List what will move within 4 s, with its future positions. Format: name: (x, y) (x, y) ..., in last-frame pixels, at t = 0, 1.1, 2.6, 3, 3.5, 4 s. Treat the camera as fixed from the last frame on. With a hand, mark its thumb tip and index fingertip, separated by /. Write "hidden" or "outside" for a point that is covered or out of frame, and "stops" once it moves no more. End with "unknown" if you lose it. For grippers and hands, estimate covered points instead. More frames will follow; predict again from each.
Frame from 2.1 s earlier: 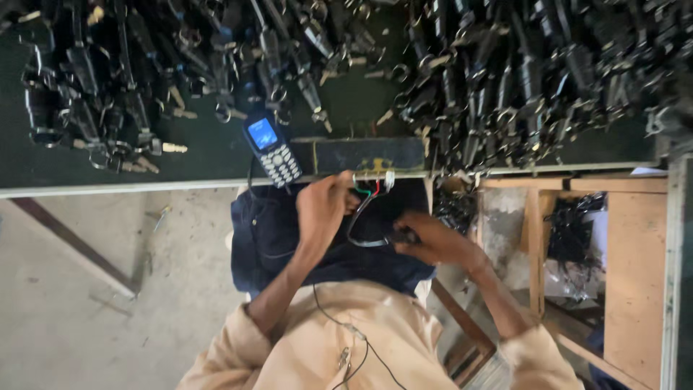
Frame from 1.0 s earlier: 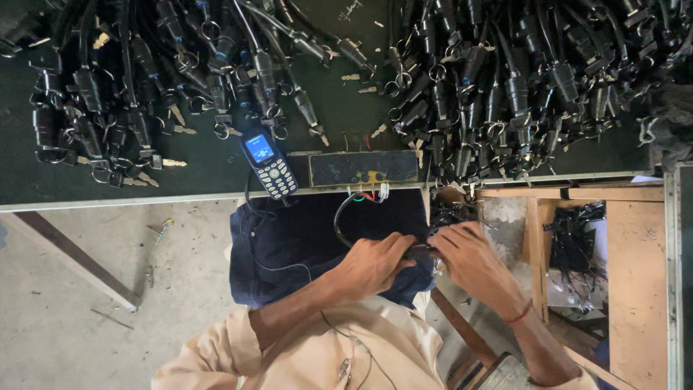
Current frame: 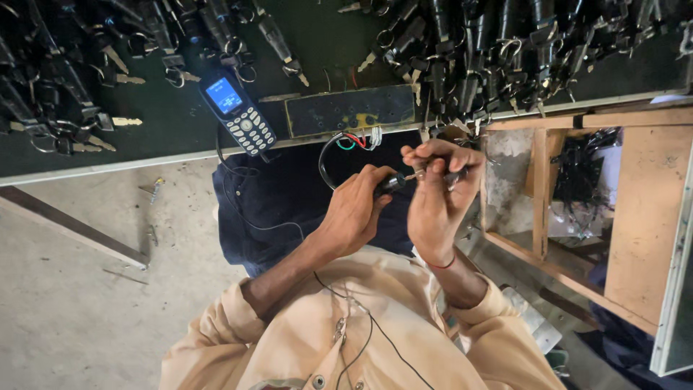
black ignition switch with wires: (386, 185) (270, 53) hidden hidden hidden hidden
black ignition switch with wires: hidden hidden (404, 107) (392, 143) (374, 180) (367, 188)
black-headed keys on a ring: (439, 177) (304, 95) hidden hidden hidden hidden
left hand: (388, 198)/(391, 172) (244, 68)/(267, 14) (409, 129)/(408, 91) (381, 158)/(400, 159) (376, 186)/(384, 182) (363, 175)/(369, 169)
right hand: (430, 163)/(446, 164) (553, 162)/(551, 141) (389, 183)/(393, 161) (427, 138)/(407, 125) (380, 185)/(387, 165) (394, 170)/(379, 154)

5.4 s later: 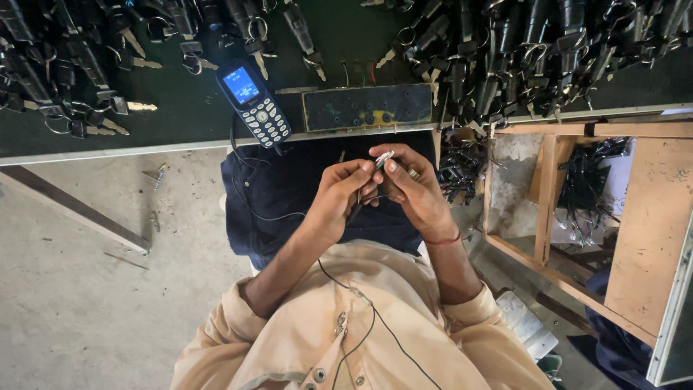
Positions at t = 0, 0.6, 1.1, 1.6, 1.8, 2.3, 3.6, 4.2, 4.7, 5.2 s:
black ignition switch with wires: (366, 197) (382, 186) (362, 194) (375, 191) (376, 192) (375, 193) stops
left hand: (368, 165)/(377, 181) (384, 179)/(380, 173) (365, 156)/(366, 165) (372, 151)/(374, 156) (373, 152)/(375, 155) (371, 152)/(372, 155) (369, 145)/(366, 145) (363, 148)/(362, 147) stops
right hand: (388, 163)/(376, 150) (390, 161)/(388, 165) (401, 169)/(392, 149) (397, 138)/(386, 153) (397, 141)/(387, 154) (394, 139)/(386, 154) (379, 140)/(371, 144) stops

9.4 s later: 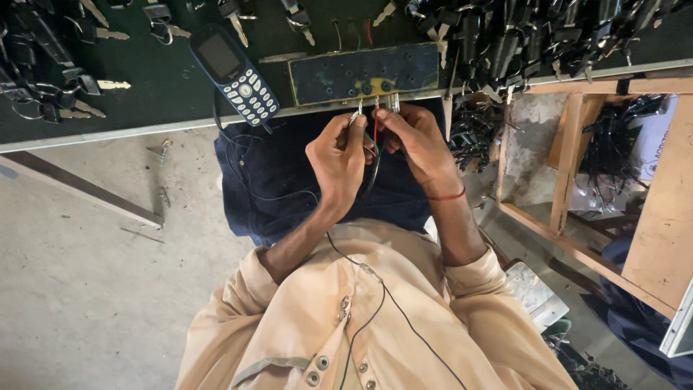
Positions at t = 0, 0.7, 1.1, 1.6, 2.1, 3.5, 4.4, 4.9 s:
black ignition switch with wires: (374, 169) (370, 169) (373, 168) (367, 167) (361, 158) (422, 180) (424, 167) (420, 172)
black-headed keys on a ring: hidden hidden hidden hidden hidden (461, 179) (456, 166) (451, 170)
left hand: (362, 117)/(366, 121) (349, 114)/(360, 127) (349, 112)/(361, 130) (355, 107)/(361, 118) (353, 97)/(362, 110) (432, 195)/(427, 175) (423, 183)/(420, 167) (425, 185)/(421, 168)
right hand: (382, 110)/(374, 118) (384, 112)/(374, 117) (384, 109)/(374, 116) (381, 139)/(360, 116) (383, 166)/(369, 139) (451, 188)/(456, 178) (452, 172)/(455, 166) (450, 174)/(450, 163)

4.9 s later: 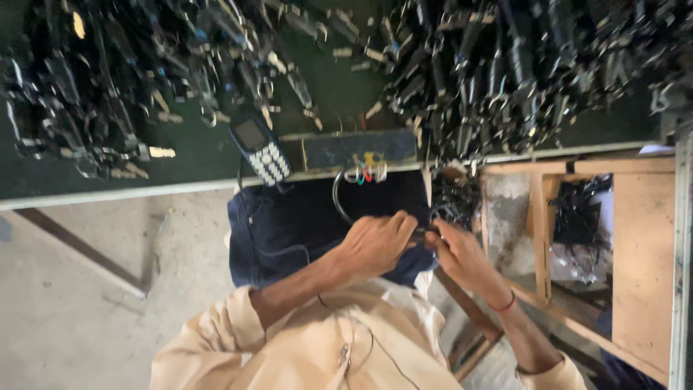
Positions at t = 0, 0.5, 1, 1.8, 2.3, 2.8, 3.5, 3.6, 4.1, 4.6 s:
black ignition switch with wires: (407, 233) (401, 235) (371, 235) (357, 234) (364, 231) (393, 242) (396, 243) (399, 244) (411, 244) (413, 249)
black-headed keys on a ring: (433, 232) (430, 234) (411, 240) (409, 244) (408, 247) (423, 246) (424, 245) (428, 245) (469, 239) (454, 252)
left hand: (412, 244)/(407, 229) (397, 243)/(403, 227) (387, 247)/(391, 239) (381, 256)/(390, 247) (384, 252)/(396, 237) (401, 255)/(393, 241) (394, 256)/(397, 242) (406, 254)/(400, 241) (429, 258)/(420, 236) (421, 260)/(417, 242)
right hand: (433, 234)/(432, 226) (426, 230)/(427, 250) (390, 190)/(377, 190) (357, 176)/(347, 176) (388, 186)/(374, 189) (419, 255)/(422, 237) (418, 245)/(418, 240) (421, 253)/(424, 242) (470, 244)/(469, 233) (442, 262)/(449, 250)

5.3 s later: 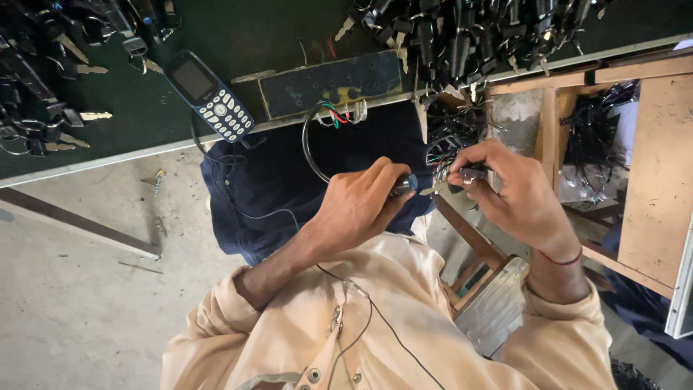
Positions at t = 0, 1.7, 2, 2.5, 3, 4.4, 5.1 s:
black ignition switch with wires: (394, 185) (281, 132) hidden hidden hidden hidden hidden
left hand: (411, 198)/(405, 173) (291, 144)/(239, 83) (0, 69)/outside (275, 156)/(285, 139) (320, 191)/(333, 170) (355, 149)/(366, 168) (345, 146)/(362, 158)
right hand: (468, 186)/(462, 167) (591, 97)/(593, 71) (522, 116)/(516, 94) outside outside (370, 123)/(364, 121) (400, 128)/(367, 121)

